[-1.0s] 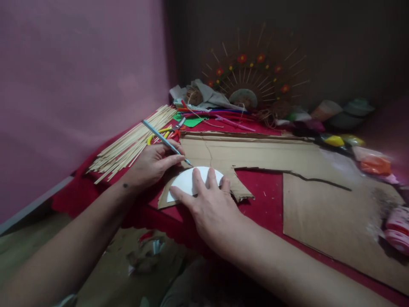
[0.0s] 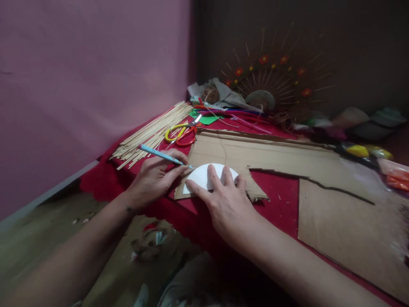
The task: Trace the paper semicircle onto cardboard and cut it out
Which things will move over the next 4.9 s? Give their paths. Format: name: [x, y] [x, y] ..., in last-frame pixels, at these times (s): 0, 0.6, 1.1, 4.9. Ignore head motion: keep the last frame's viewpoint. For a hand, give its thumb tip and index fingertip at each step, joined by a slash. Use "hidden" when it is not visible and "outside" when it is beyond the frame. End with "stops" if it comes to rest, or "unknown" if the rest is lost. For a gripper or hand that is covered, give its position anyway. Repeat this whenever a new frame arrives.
light blue pen: [166, 157] [152, 171] [148, 183] [182, 137]
left hand: [187, 165]/[187, 167] [177, 176]/[180, 176] [176, 184]/[178, 184] [198, 151]/[195, 151]

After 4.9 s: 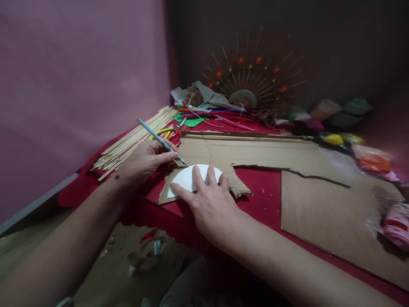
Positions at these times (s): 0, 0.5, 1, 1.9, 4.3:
light blue pen: [162, 142] [140, 154] [124, 172] [120, 191] [139, 183]
left hand: [180, 155]/[178, 154] [166, 165]/[164, 166] [156, 181]/[158, 185] [157, 199]/[160, 200] [158, 200]/[162, 207]
right hand: [193, 202]/[175, 185] [193, 203]/[174, 185] [195, 204]/[173, 185] [193, 202]/[174, 185] [209, 180]/[180, 195]

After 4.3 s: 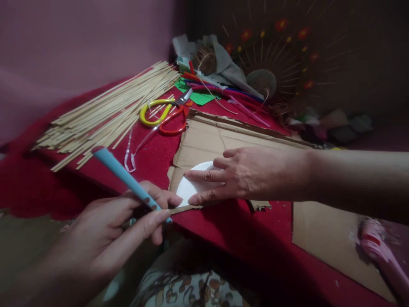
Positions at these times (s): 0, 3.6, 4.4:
light blue pen: [132, 184] [216, 227] [201, 233]
left hand: [164, 212]/[166, 217] [235, 208]/[241, 210] [227, 214]/[230, 211]
right hand: [227, 186]/[190, 201] [217, 188]/[200, 192] [217, 190]/[197, 194]

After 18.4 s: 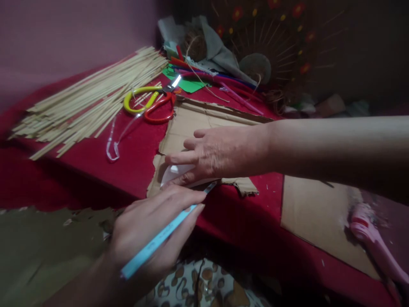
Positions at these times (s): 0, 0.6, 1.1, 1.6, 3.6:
light blue pen: [170, 229] [198, 219] [195, 233] hidden hidden
left hand: [196, 203]/[206, 200] [217, 197]/[228, 197] [200, 228]/[225, 230] unknown
right hand: [202, 175]/[169, 188] [195, 177]/[174, 182] [197, 175]/[164, 191] [202, 179]/[166, 186] [258, 170]/[249, 165]

